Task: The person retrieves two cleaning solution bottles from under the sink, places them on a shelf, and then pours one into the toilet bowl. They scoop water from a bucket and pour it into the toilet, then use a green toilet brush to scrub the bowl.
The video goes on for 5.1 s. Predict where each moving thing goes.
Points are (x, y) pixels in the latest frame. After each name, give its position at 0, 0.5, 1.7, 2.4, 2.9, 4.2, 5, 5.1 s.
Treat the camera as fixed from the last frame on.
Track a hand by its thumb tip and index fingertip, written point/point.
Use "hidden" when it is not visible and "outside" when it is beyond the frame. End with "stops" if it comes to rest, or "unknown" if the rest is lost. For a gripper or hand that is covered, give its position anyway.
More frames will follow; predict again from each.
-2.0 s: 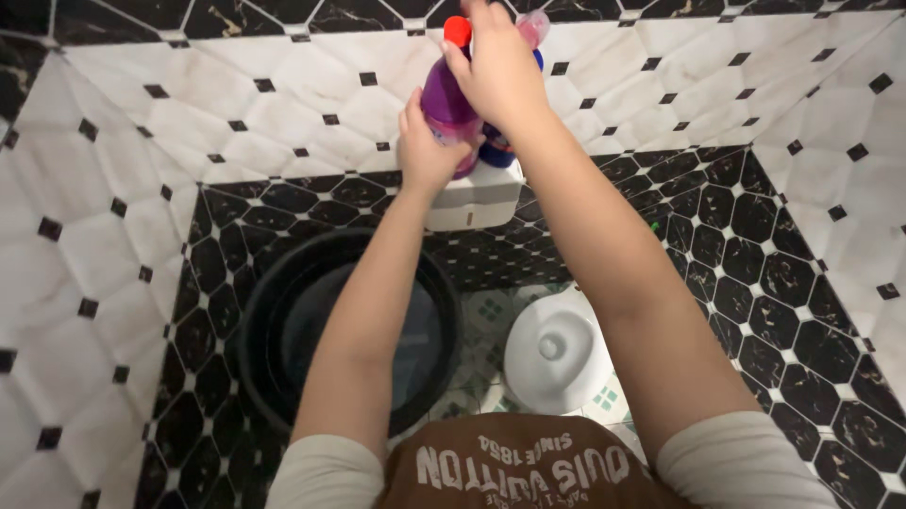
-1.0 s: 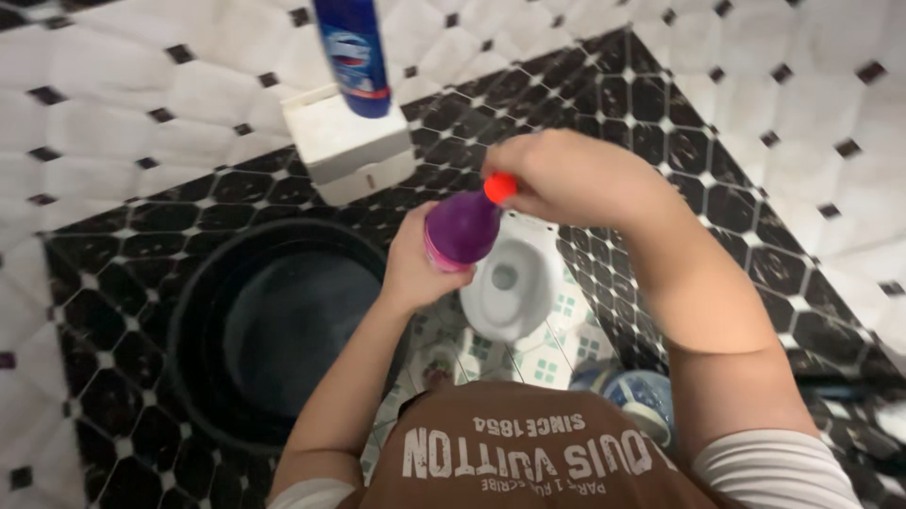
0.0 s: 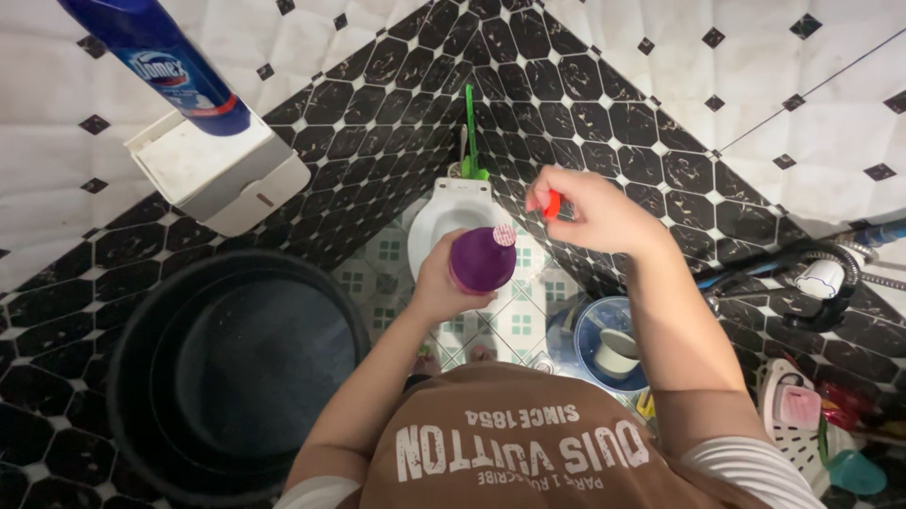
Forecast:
purple cleaner bottle: (483, 260) (480, 260) (486, 295) (462, 262) (478, 224) (481, 304) (481, 242) (488, 243)
red bottle cap: (551, 205) hidden hidden hidden hidden hidden (548, 229) (557, 211)
left hand: (492, 297)/(468, 232) (496, 291)/(472, 245) (430, 344)/(428, 348) (420, 360)/(408, 361) (422, 354)/(411, 353) (445, 333)/(436, 327) (504, 277)/(464, 230) (507, 278)/(466, 227)
right hand: (550, 225)/(548, 206) (491, 319)/(489, 265) (478, 301)/(490, 309) (458, 270)/(471, 275) (473, 234)/(492, 238) (480, 321)/(499, 318) (535, 246)/(540, 219) (551, 234)/(550, 208)

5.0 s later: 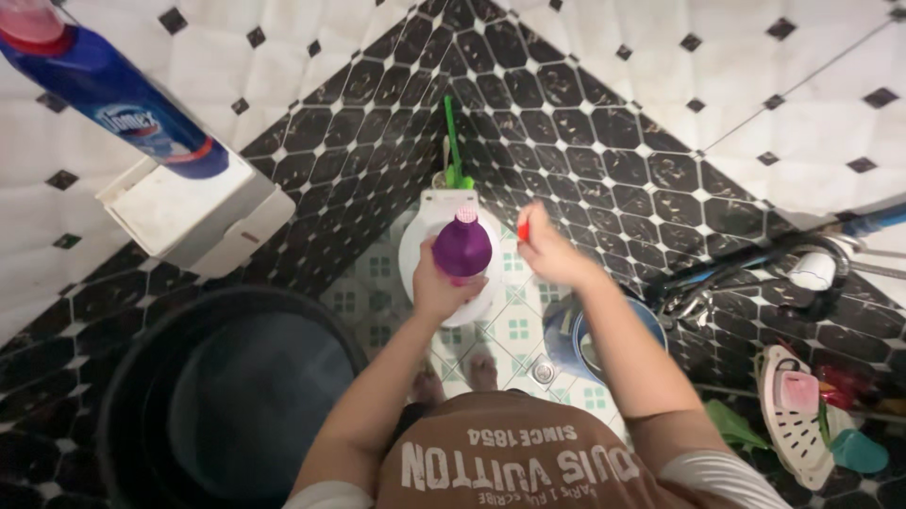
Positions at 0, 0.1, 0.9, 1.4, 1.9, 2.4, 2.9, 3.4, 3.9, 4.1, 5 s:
purple cleaner bottle: (462, 249) (469, 251) (436, 288) (319, 325) (278, 355) (272, 358) (231, 349) outside (40, 144) (56, 153) (47, 207)
red bottle cap: (524, 230) (531, 220) (445, 325) (267, 397) (161, 455) (120, 484) (103, 416) outside outside outside outside
blue Domex bottle: (125, 110) (125, 110) (125, 110) (125, 110) (125, 110) (125, 110) (125, 110) (125, 110) (162, 80) (195, 78) (446, 283)
clear plastic bottle cap: (28, 20) (28, 20) (28, 20) (28, 20) (28, 20) (28, 20) (28, 20) (28, 20) outside outside (381, 245)
left hand: (486, 280)/(444, 238) (489, 281)/(445, 235) (458, 313)/(410, 256) (361, 338)/(299, 284) (325, 375)/(274, 306) (321, 379)/(269, 306) (291, 359)/(224, 300) (133, 166)/outside (162, 144)/(38, 155) (166, 150)/(41, 163) (410, 199)/(416, 210)
right hand: (514, 248)/(516, 222) (525, 236)/(523, 212) (453, 288)/(461, 243) (355, 300)/(318, 298) (307, 318)/(272, 331) (285, 333)/(258, 326) (233, 311)/(239, 265) (155, 32)/outside (193, 141)/(181, 90) (210, 131)/(206, 95) (450, 330)/(429, 288)

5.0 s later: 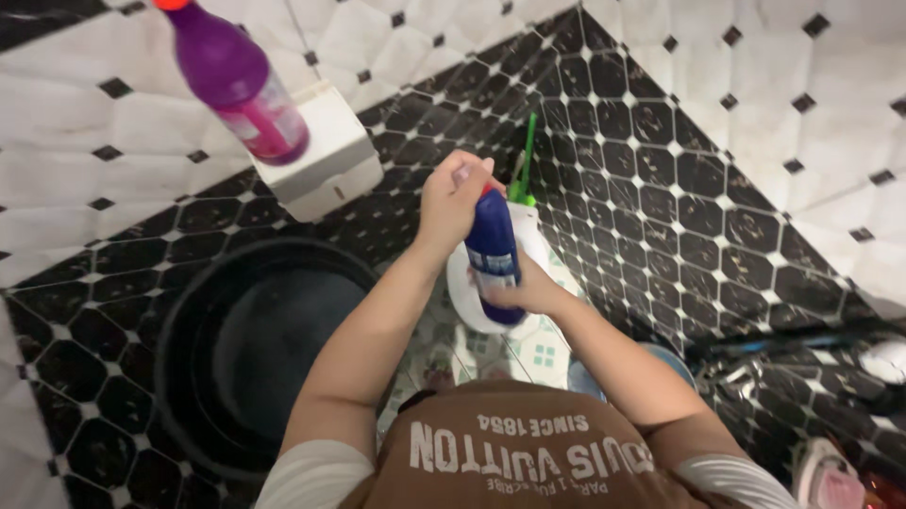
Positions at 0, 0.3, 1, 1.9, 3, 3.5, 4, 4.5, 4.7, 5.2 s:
blue Domex bottle: (494, 254) (532, 251) (590, 264) (566, 267) (545, 308) (563, 288) (568, 250) (571, 233) stops
clear plastic bottle cap: (467, 175) (513, 181) (579, 185) hidden hidden (431, 254) (551, 171) (552, 152) (555, 151) (549, 158)
left hand: (488, 162)/(488, 175) (519, 174)/(520, 175) (574, 205)/(590, 167) (544, 163)/(519, 177) (387, 291)/(387, 293) (447, 262)/(438, 240) (558, 189)/(557, 154) (555, 162)/(563, 118) (554, 162)/(568, 115) (553, 165)/(568, 126)
right hand: (489, 296)/(477, 256) (518, 285)/(512, 243) (575, 308)/(546, 256) (560, 308)/(542, 270) (537, 316)/(540, 303) (555, 308)/(553, 285) (546, 284)/(544, 246) (539, 265)/(560, 220) stops

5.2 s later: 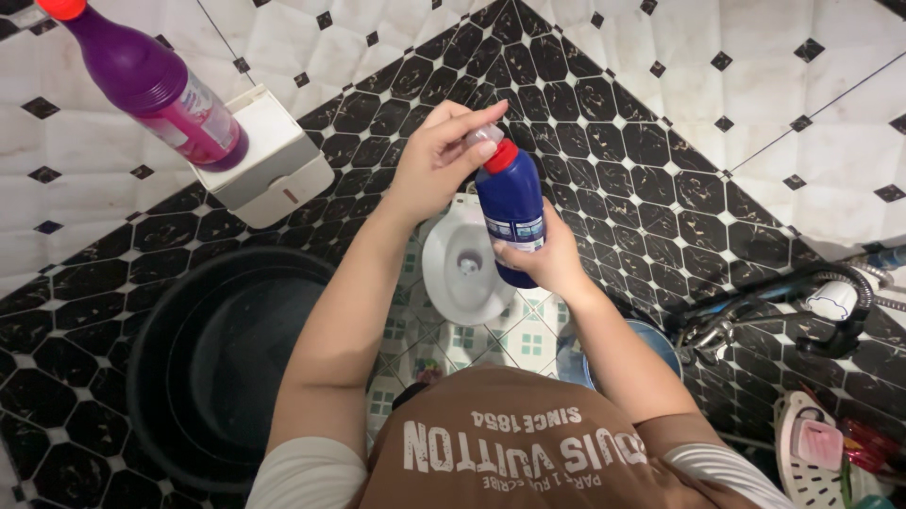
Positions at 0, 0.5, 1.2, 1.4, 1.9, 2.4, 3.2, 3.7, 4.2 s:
purple cleaner bottle: (163, 96) (163, 96) (163, 96) (163, 96) (163, 96) (163, 96) (155, 77) (484, 231) outside
red bottle cap: (62, 7) (62, 7) (62, 7) (62, 7) (62, 7) outside outside (502, 163) outside
blue Domex bottle: (512, 215) (515, 213) (503, 209) (495, 208) (491, 210) (462, 236) (455, 217) (581, 275) outside
clear plastic bottle cap: (486, 140) (494, 138) (484, 116) (462, 127) (450, 128) (418, 158) (455, 120) (639, 202) outside
left hand: (492, 147)/(503, 107) (493, 153)/(507, 106) (468, 127)/(469, 99) (480, 120)/(468, 96) (473, 122)/(485, 121) (438, 159)/(451, 147) (232, 110)/(132, 97) (470, 284)/(492, 229) outside
right hand: (497, 247)/(515, 204) (501, 252)/(514, 205) (487, 248)/(493, 199) (484, 247)/(494, 194) (476, 247)/(490, 197) (453, 273)/(452, 223) (433, 252)/(438, 209) (544, 297)/(565, 259) outside

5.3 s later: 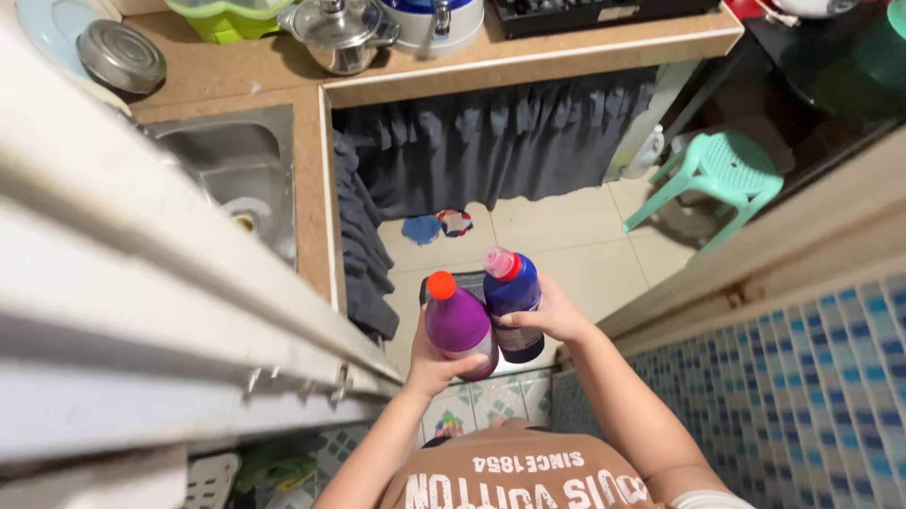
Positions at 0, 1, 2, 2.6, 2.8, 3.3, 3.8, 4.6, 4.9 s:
purple cleaner bottle: (460, 329) (486, 213) (496, 149) (489, 216) (494, 218) (480, 226) (467, 223) hidden hidden
red bottle cap: (442, 286) (466, 185) (484, 122) (469, 194) (473, 199) (464, 209) (455, 202) hidden hidden
blue Domex bottle: (514, 304) (525, 181) (483, 228) hidden hidden hidden hidden hidden hidden
clear plastic bottle cap: (498, 263) (514, 163) hidden hidden hidden hidden hidden hidden hidden
dark gray curtain: (362, 240) (362, 240) (459, 128) (466, 146) (466, 150) (456, 159) (457, 152) (472, 151) (450, 152)
left hand: (482, 365)/(451, 310) (505, 230)/(457, 214) (517, 162)/(480, 144) (513, 220)/(479, 221) (516, 223)/(482, 229) (499, 228)/(465, 245) (478, 232)/(454, 243) (466, 171)/(456, 166) (452, 183)/(440, 178)
right hand: (506, 324)/(500, 284) (525, 192)/(509, 167) (492, 231)/(486, 217) (468, 215)/(463, 205) (460, 215)/(457, 206) (480, 217)/(470, 219) (459, 220)/(456, 210) (454, 219)/(443, 212) (477, 215)/(470, 210)

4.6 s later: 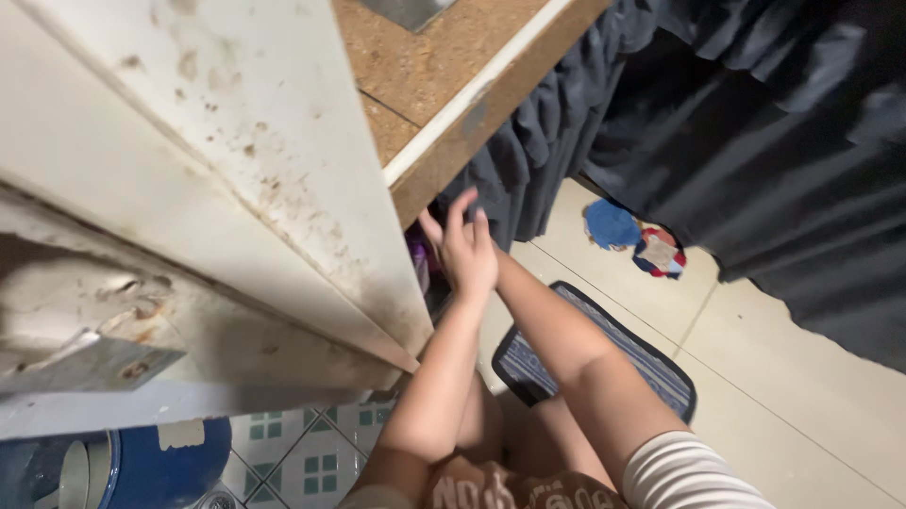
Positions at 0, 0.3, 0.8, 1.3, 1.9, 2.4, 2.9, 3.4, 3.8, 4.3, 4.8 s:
pale plastic water dipper: (82, 474) (82, 474) (82, 474) (82, 474) (82, 474) (82, 474) (82, 474) (149, 432) (162, 398) (159, 423) outside
dark gray curtain: (527, 170) (490, 154) (460, 176) (397, 175) hidden hidden hidden hidden hidden hidden hidden
left hand: (481, 211)/(472, 192) (453, 207)/(442, 186) (406, 227)/(374, 234) (366, 297)/(368, 292) outside outside outside outside outside (161, 508)/(163, 501) outside
right hand: (438, 234)/(432, 214) (470, 250)/(468, 234) (477, 286)/(479, 264) (496, 319)/(491, 305) (345, 428)/(349, 410) (184, 478)/(189, 459) (124, 466)/(134, 461) (179, 419)/(173, 419) (185, 398)/(172, 388) (189, 394)/(204, 384) (33, 449)/(70, 455)

